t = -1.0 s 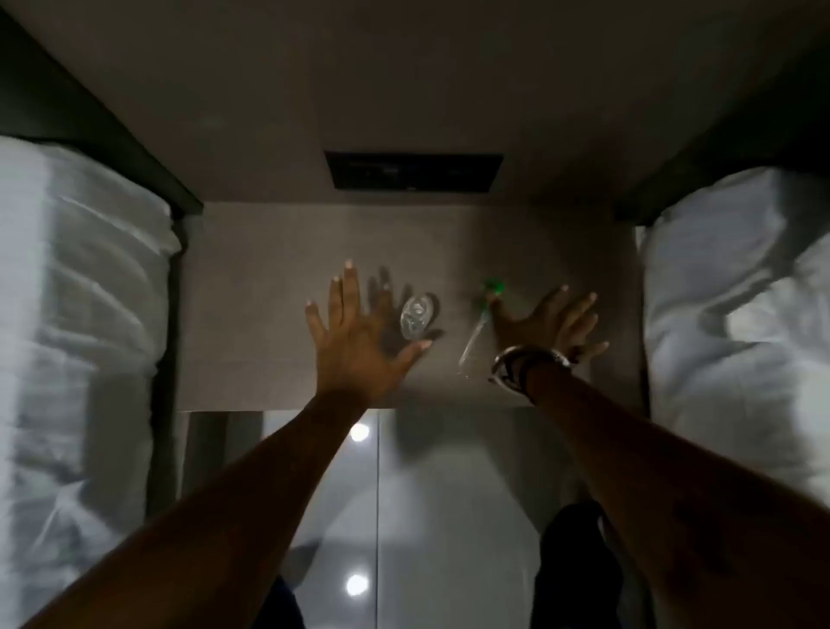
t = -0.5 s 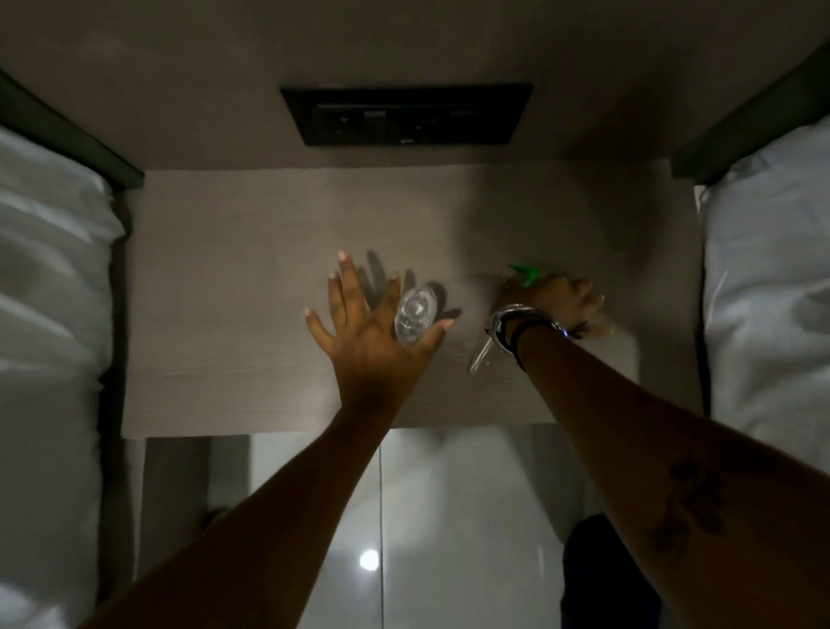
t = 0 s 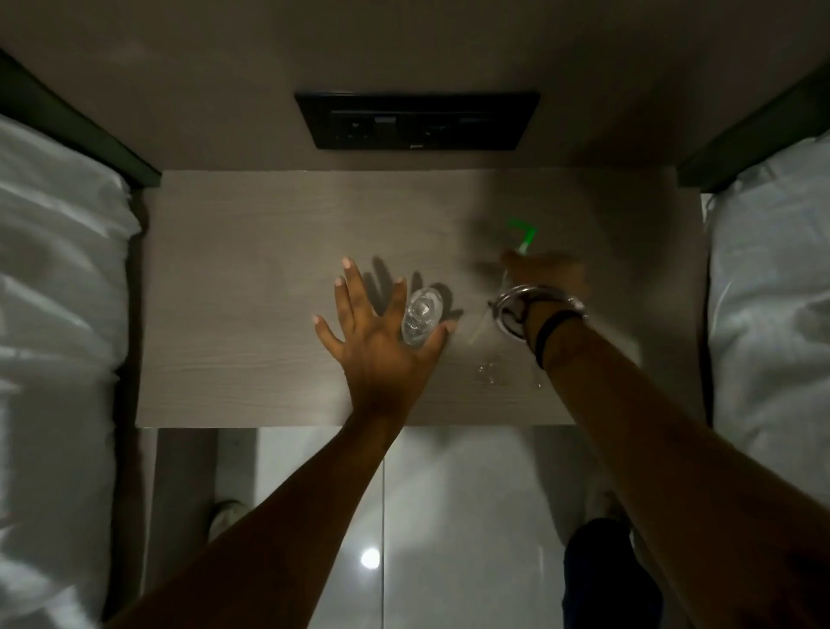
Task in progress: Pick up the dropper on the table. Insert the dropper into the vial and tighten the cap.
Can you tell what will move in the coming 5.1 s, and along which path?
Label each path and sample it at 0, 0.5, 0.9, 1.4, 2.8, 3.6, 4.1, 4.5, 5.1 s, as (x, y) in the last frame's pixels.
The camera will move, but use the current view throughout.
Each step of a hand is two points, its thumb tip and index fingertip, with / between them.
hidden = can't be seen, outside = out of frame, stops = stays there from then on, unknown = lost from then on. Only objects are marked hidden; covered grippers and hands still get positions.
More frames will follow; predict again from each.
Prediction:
green pump dropper with clear tube: (514, 263) (483, 216) (437, 264) (422, 309) (424, 295) (425, 292) (424, 299) (421, 295) (417, 289)
left hand: (451, 322)/(405, 272) (453, 320)/(409, 272) (447, 319)/(408, 273) (429, 312)/(408, 284) (425, 301)/(405, 279) (435, 314)/(407, 276) (424, 309)/(406, 279) (432, 311)/(408, 278) (436, 314)/(411, 285)
right hand: (511, 250)/(517, 273) (474, 205)/(491, 191) (424, 286)/(438, 259) (403, 332)/(412, 265) (382, 315)/(401, 289) (394, 316)/(423, 276) (392, 316)/(418, 279) (397, 314)/(420, 282) (403, 314)/(420, 250)

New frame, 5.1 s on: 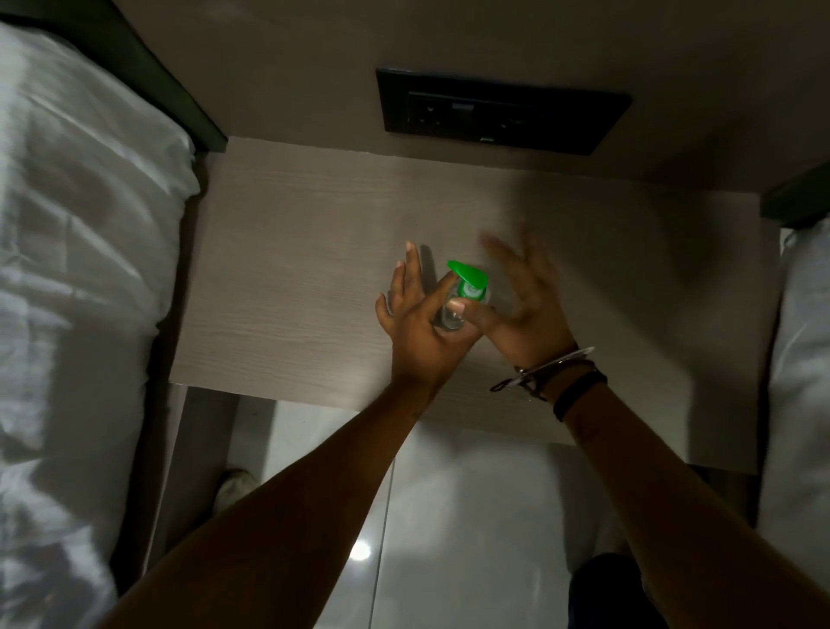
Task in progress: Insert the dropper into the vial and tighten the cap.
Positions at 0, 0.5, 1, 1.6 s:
small clear plastic bottle: (456, 310) (459, 303) (463, 302) (443, 296)
left hand: (486, 312)/(461, 278) (473, 326)/(464, 280) (454, 323)/(477, 287) (453, 328)/(469, 302)
right hand: (452, 307)/(479, 243) (449, 308)/(461, 265) (466, 291)/(479, 267) (468, 288)/(480, 312)

